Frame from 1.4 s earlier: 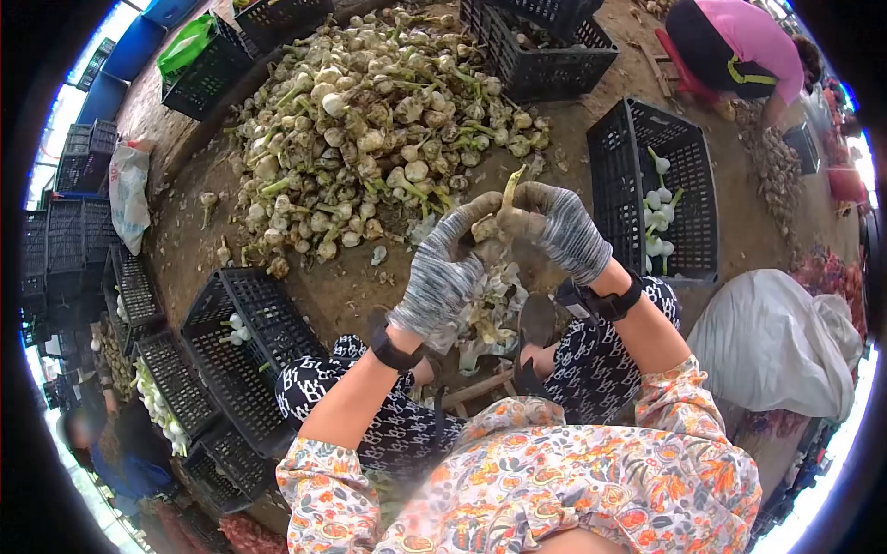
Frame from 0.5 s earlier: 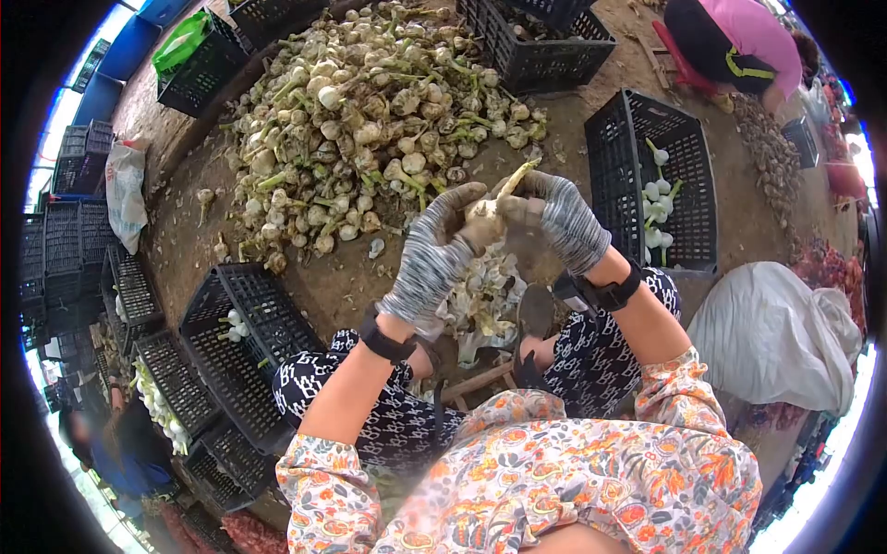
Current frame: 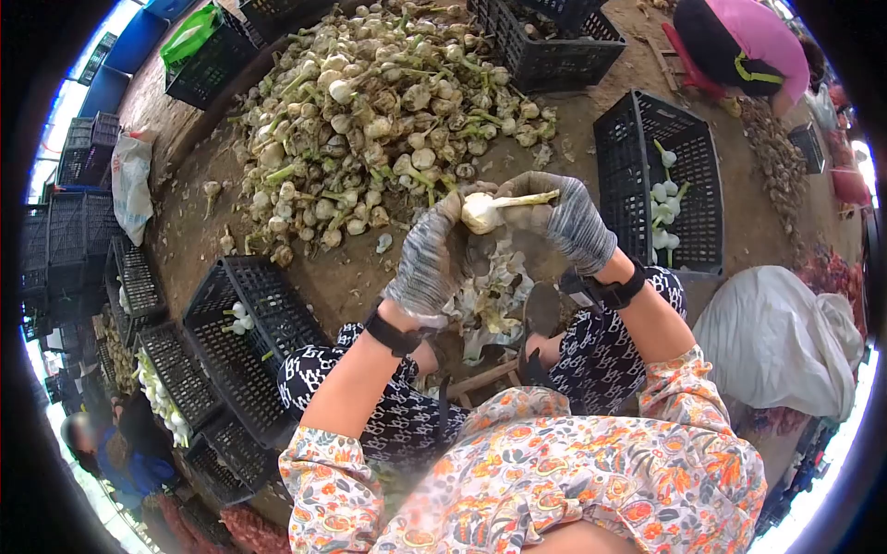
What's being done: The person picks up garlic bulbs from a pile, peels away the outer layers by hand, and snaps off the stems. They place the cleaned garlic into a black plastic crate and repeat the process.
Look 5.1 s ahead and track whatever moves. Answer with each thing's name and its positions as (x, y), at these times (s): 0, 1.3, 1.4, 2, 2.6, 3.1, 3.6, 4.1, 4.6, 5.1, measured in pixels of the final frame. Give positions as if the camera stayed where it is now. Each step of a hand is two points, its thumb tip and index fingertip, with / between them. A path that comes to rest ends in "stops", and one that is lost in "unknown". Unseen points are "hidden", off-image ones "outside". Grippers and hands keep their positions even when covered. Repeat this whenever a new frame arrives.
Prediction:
small garlic bulb with thin stem: (481, 212) (478, 204) (481, 203) (487, 200) (496, 202) (490, 193) (478, 195) (470, 196) (473, 198) (493, 195)
left hand: (454, 191)/(491, 191) (486, 210)/(484, 187) (477, 209)/(482, 181) (487, 216)/(477, 180) (487, 211)/(486, 178) (488, 209)/(476, 179) (457, 197)/(464, 179) (443, 201)/(463, 194) (451, 204)/(471, 205) (475, 205)/(474, 199)
right hand: (508, 213)/(502, 195) (519, 193)/(504, 190) (570, 151)/(548, 148) (524, 186)/(518, 175) (539, 178)/(532, 160) (522, 206)/(519, 189) (529, 199)/(520, 154) (528, 205)/(515, 167) (533, 206)/(522, 193) (521, 189)/(507, 192)

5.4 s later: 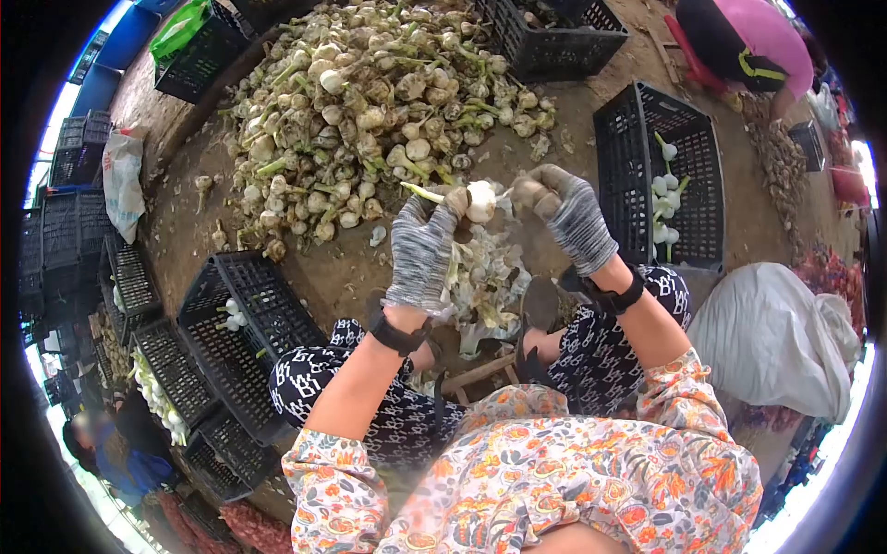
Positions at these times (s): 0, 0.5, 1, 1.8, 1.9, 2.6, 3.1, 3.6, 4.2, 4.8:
small garlic bulb with thin stem: (480, 201) (481, 220) (484, 222) (493, 228) (494, 229) (496, 220) (498, 228) (492, 216) (494, 228) (495, 226)
left hand: (459, 194)/(463, 197) (461, 201)/(468, 209) (466, 203)/(466, 205) (486, 220)/(483, 216) (487, 219)/(483, 217) (489, 217)/(483, 216) (485, 213)/(484, 215) (482, 213)/(480, 212) (487, 229)/(485, 220) (481, 231)/(483, 218)
right hand: (520, 185)/(519, 181) (504, 204)/(502, 207) (505, 212)/(505, 203) (510, 218)/(507, 206) (517, 215)/(510, 205) (524, 203)/(524, 184) (516, 213)/(512, 203) (512, 222)/(516, 202) (519, 221)/(513, 210) (517, 209)/(514, 202)

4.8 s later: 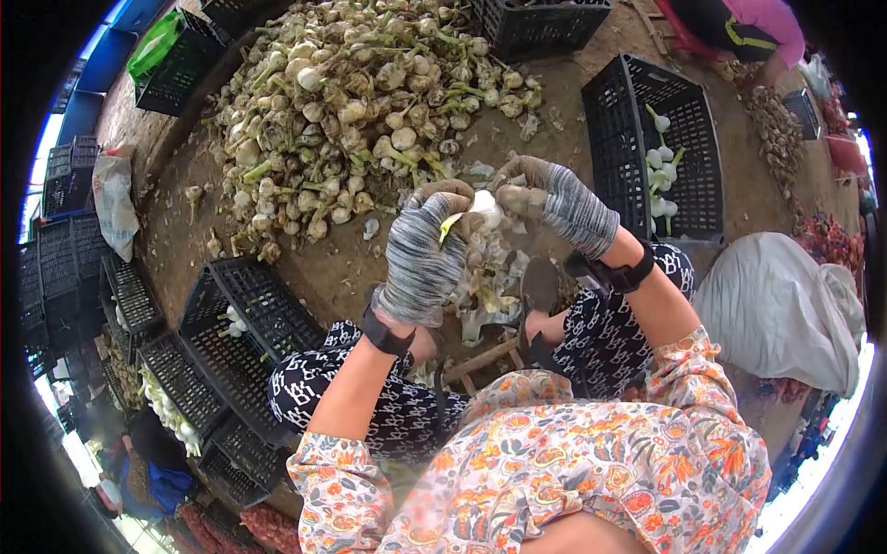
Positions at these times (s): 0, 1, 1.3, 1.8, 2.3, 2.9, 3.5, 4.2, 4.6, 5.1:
small garlic bulb with thin stem: (484, 211) (314, 255) (230, 316) stops
large garlic bulb with thick green stem: (384, 147) (384, 147) (384, 147) (374, 192) (434, 235) (427, 246) (426, 238) (436, 221) (425, 224) (437, 222)
left hand: (467, 217)/(467, 203) (294, 259)/(303, 248) (210, 314)/(221, 297) (384, 241)/(348, 206) (459, 266)/(423, 214) (404, 221)/(441, 241) (379, 215)/(435, 212) (462, 246)/(415, 197) (407, 225)/(435, 212) (451, 233)/(410, 199)
right hand: (502, 191)/(499, 184) (468, 189)/(471, 174) (426, 173)/(427, 156) (410, 172)/(408, 162) (455, 209)/(450, 199) (469, 233)/(456, 217) (452, 239)/(444, 208) (464, 203)/(456, 205) (467, 217)/(462, 204) (467, 210)/(460, 202)

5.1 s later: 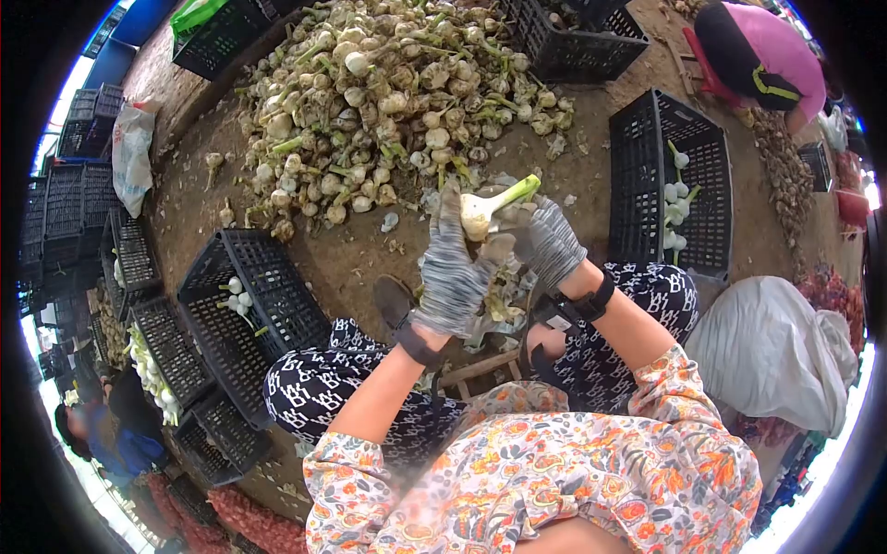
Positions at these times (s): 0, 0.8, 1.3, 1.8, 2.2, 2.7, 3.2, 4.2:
large garlic bulb with thick green stem: (475, 216) (484, 239) (463, 216) (461, 224) (464, 212) (454, 216) (274, 279) hidden
left hand: (488, 228)/(452, 190) (495, 230)/(484, 211) (431, 204)/(446, 188) (430, 211)/(461, 204) (431, 201)/(437, 206) (429, 207)/(428, 207) (264, 284)/(276, 267) (318, 215)/(329, 210)
right hand: (503, 210)/(497, 202) (526, 216)/(513, 210) (515, 239)/(503, 237) (500, 239)/(496, 222) (544, 184)/(535, 154) (503, 202)/(501, 194) (479, 198)/(482, 185) (482, 162)/(480, 150)

